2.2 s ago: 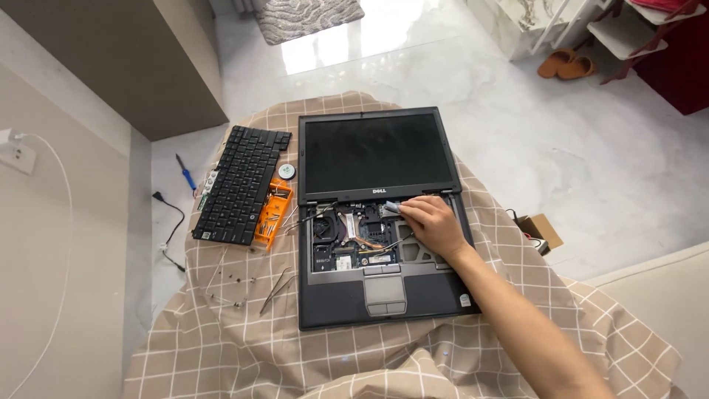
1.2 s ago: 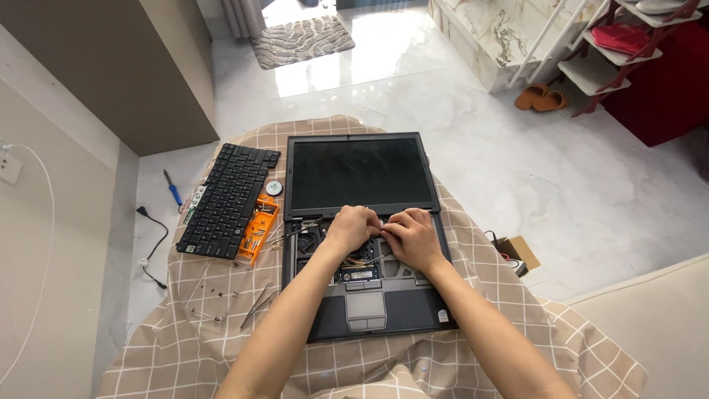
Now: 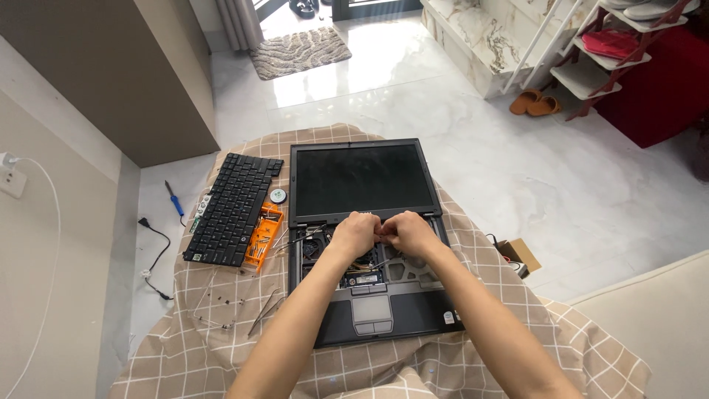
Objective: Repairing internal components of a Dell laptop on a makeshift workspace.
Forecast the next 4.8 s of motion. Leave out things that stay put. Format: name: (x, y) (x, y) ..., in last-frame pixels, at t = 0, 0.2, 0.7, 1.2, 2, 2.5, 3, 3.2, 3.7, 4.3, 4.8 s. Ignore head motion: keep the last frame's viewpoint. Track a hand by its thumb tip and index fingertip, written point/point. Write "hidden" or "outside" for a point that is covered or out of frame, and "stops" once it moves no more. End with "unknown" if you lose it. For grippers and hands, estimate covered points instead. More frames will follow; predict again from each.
left hand: (376, 237)/(378, 235) (373, 237)/(375, 236) (366, 227)/(365, 221) (366, 225)/(365, 222) (371, 226)/(372, 225) (373, 225)/(375, 227) (370, 220)/(370, 224) (373, 222)/(371, 223) (371, 217)/(373, 220) (373, 216)/(375, 220) (371, 221)/(371, 224)
right hand: (388, 241)/(386, 239) (388, 238)/(384, 238) (389, 228)/(389, 220) (366, 260)/(378, 236) (388, 234)/(387, 225) (392, 229)/(391, 227) (393, 232)/(392, 231) (393, 230)/(391, 231) (394, 222)/(394, 225) (395, 228)/(392, 227) (392, 228)/(387, 229)

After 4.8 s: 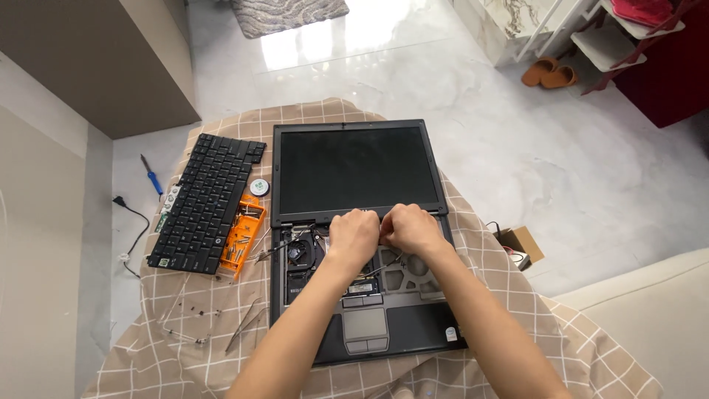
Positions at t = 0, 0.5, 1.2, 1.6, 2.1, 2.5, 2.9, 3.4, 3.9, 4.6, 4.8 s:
left hand: (366, 229)/(366, 231) (357, 228)/(361, 232) (360, 228)/(363, 230) (385, 305)/(395, 286) unknown
right hand: (391, 238)/(385, 238) (390, 242)/(388, 239) (385, 247)/(382, 241) (383, 242)/(380, 236) (374, 247)/(376, 240) (374, 249)/(378, 238) (374, 247)/(378, 238) (380, 245)/(384, 236) (380, 248)/(388, 237) (380, 253)/(381, 251) (375, 271)/(374, 254)

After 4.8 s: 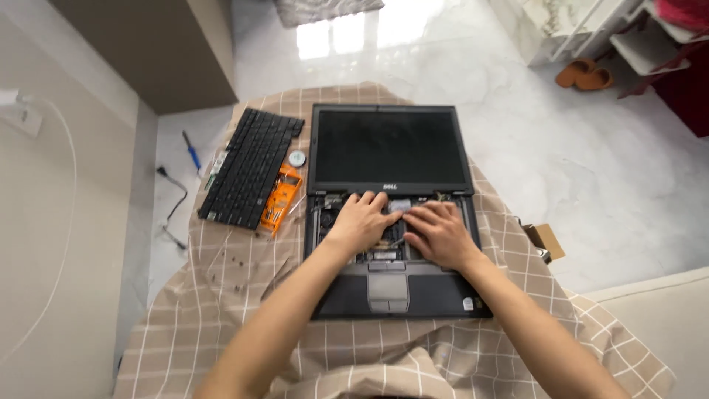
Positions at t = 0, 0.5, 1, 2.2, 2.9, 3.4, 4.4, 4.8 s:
thin grey-white antenna cable: (398, 242) (398, 242) (398, 242) (402, 236) (387, 230) (398, 239) (454, 259) (447, 251)
left hand: (385, 219)/(398, 215) (386, 226)/(399, 216) (387, 220)/(389, 221) (394, 244)/(397, 240) (382, 244)/(385, 232) (379, 259)/(381, 258) (380, 257)/(382, 257) (407, 262)/(411, 260)
right hand: (406, 230)/(405, 215) (411, 223)/(410, 218) (412, 222)/(411, 218) (407, 242)/(406, 237) (393, 226)/(390, 230) (419, 234)/(413, 228) (461, 253)/(461, 244) (457, 243)/(464, 237)

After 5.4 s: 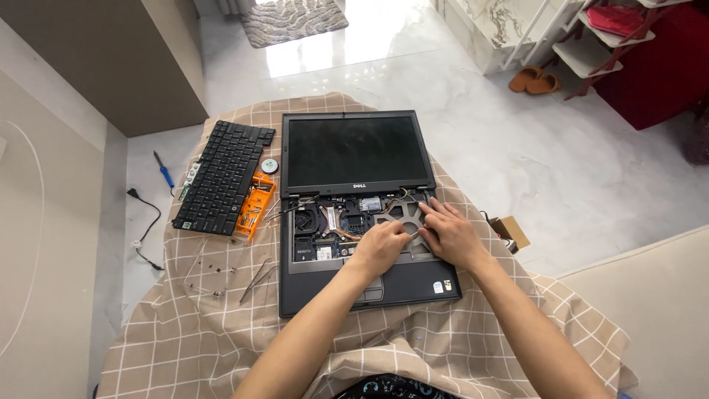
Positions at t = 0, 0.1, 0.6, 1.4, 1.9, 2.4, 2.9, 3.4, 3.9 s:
thin grey-white antenna cable: (414, 232) (413, 234) (403, 234) (393, 229) stops
left hand: (405, 239)/(405, 243) (401, 240)/(400, 243) (395, 253)/(399, 243) (407, 257)/(398, 234) stops
right hand: (418, 230)/(428, 228) (417, 230)/(427, 230) (416, 234)/(412, 238) (403, 257)/(399, 230) stops

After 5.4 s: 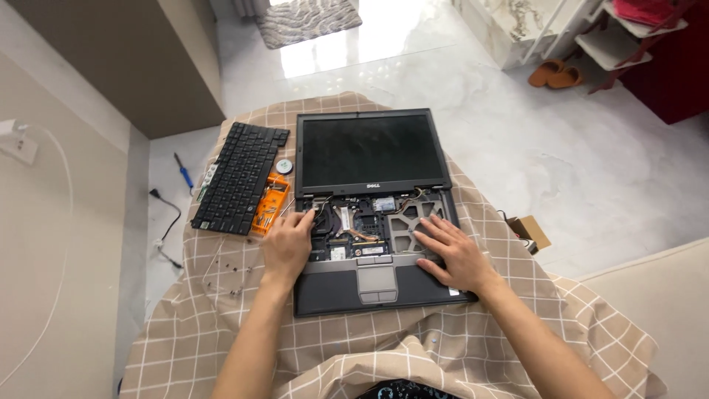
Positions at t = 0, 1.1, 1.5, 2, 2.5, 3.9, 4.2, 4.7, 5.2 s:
thin black laptop cable with connector: (309, 211) (324, 216) (327, 217) (335, 220) (334, 219) (330, 222) (329, 224) (331, 224) (328, 216)
left hand: (309, 225)/(315, 213) (319, 233)/(329, 220) (326, 235)/(331, 222) (331, 235)/(338, 229) (330, 236)/(340, 235) (329, 242)/(332, 239) (329, 243)/(330, 240) (325, 241)/(330, 240) (320, 221)/(325, 217)
right hand: (416, 261)/(413, 233) (351, 225)/(328, 212) (352, 222)/(331, 213) (354, 227)/(330, 212) (338, 222)/(333, 218) (335, 223)/(334, 208) (334, 217)/(330, 205) (339, 220)/(327, 202) (335, 226)/(329, 205)

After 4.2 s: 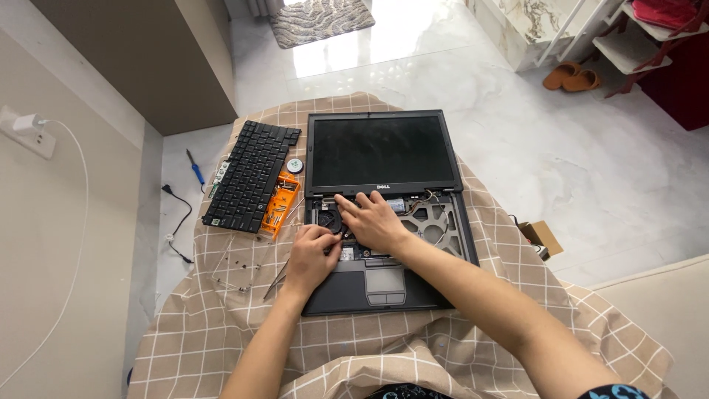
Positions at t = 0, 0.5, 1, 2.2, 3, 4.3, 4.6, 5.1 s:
thin black laptop cable with connector: (340, 224) (342, 224) (339, 216) (339, 208) (346, 207) (340, 207) (340, 208) (342, 220)
left hand: (339, 242)/(340, 240) (335, 240)/(340, 239) (331, 221)/(336, 216) (337, 202)/(332, 200) (333, 197)/(333, 197) (334, 200)/(334, 201) (335, 204)/(336, 201) (343, 255)/(345, 245)

